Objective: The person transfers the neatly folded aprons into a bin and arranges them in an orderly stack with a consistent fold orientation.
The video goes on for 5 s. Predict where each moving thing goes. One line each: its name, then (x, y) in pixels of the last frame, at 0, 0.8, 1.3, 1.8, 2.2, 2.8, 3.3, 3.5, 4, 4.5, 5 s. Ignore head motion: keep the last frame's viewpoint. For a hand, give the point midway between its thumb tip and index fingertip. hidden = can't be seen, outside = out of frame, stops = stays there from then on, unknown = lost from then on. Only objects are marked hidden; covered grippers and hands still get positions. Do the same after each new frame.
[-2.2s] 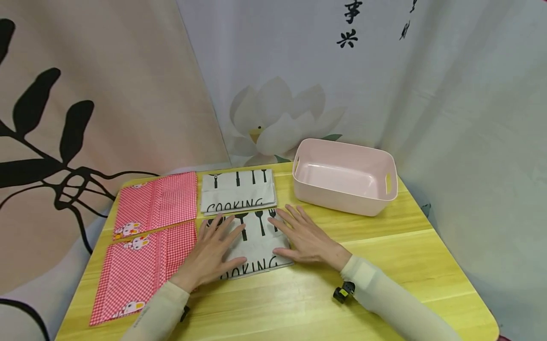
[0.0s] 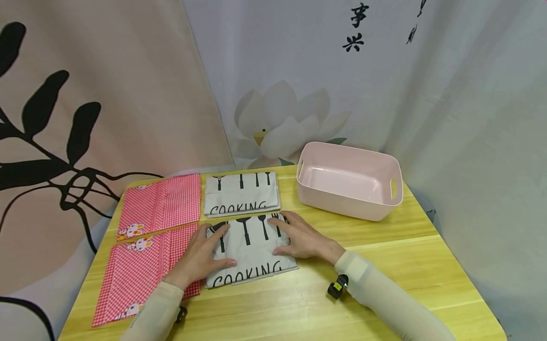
folded white apron with utensil print: (250, 249) (249, 249) (249, 249) (249, 249) (250, 249) (254, 246) (260, 239) (265, 233) (280, 222) (297, 210) (311, 200)
left hand: (227, 241) (226, 242) (225, 241) (225, 241) (224, 240) (227, 238) (233, 232) (238, 231) (252, 219) (270, 204) (283, 192)
right hand: (265, 235) (266, 232) (269, 230) (270, 232) (272, 234) (276, 233) (284, 226) (290, 222) (308, 214) (325, 204) (340, 196)

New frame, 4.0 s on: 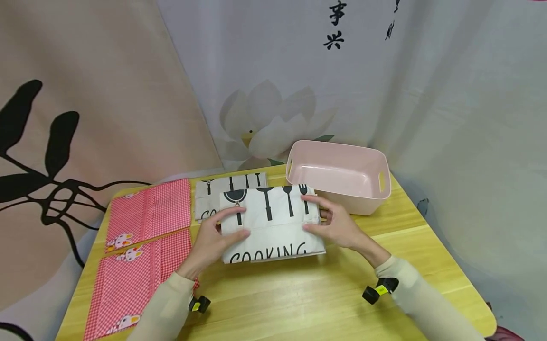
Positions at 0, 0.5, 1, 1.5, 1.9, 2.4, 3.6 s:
folded white apron with utensil print: (270, 223) (287, 209) (301, 198) (311, 191) (320, 183) (333, 174) (342, 164)
left hand: (243, 220) (260, 204) (273, 192) (282, 183) (291, 175) (303, 164) (313, 153)
right hand: (298, 212) (314, 202) (329, 192) (338, 185) (348, 179) (360, 170) (368, 162)

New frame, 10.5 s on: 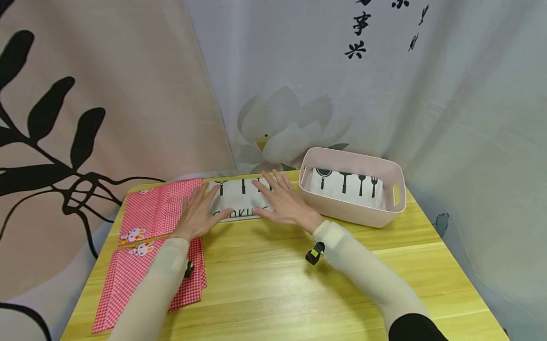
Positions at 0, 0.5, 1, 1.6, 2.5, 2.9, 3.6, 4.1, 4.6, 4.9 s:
left hand: (220, 196) (227, 190) (227, 190) (227, 194) (226, 196) (225, 197) (222, 199) (216, 202) (213, 203) (211, 204)

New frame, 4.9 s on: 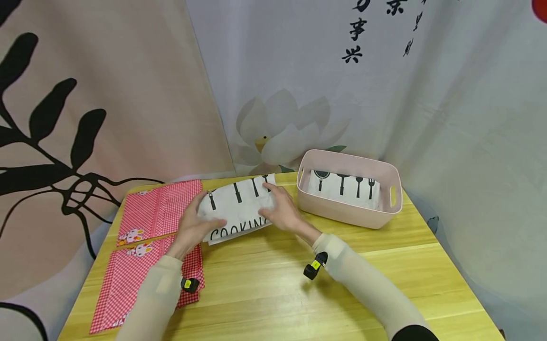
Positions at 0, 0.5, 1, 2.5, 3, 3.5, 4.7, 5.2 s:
folded white apron with utensil print: (240, 207) (243, 205) (257, 203) (308, 194) (323, 189) (336, 184) (356, 176) (356, 174)
left hand: (210, 205) (211, 202) (225, 199) (277, 184) (292, 178) (306, 174) (324, 163) (325, 161)
right hand: (256, 196) (261, 194) (276, 192) (331, 187) (347, 183) (362, 180) (382, 173) (381, 173)

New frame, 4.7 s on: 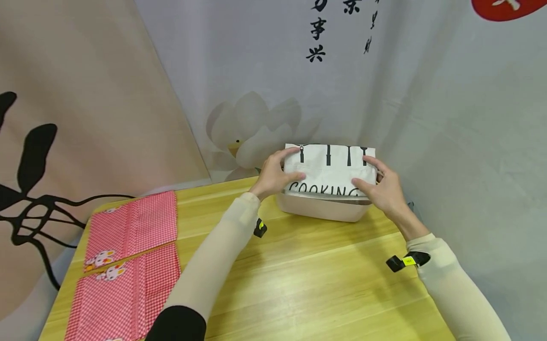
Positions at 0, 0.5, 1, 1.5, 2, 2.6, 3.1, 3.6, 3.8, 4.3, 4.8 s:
folded white apron with utensil print: (329, 171) (330, 170) (325, 174) (324, 176) (323, 178) (321, 184) stops
right hand: (353, 167) (353, 167) (349, 171) (347, 174) (346, 176) (344, 176) (340, 176) (336, 177) (335, 176) (331, 179) (314, 184)

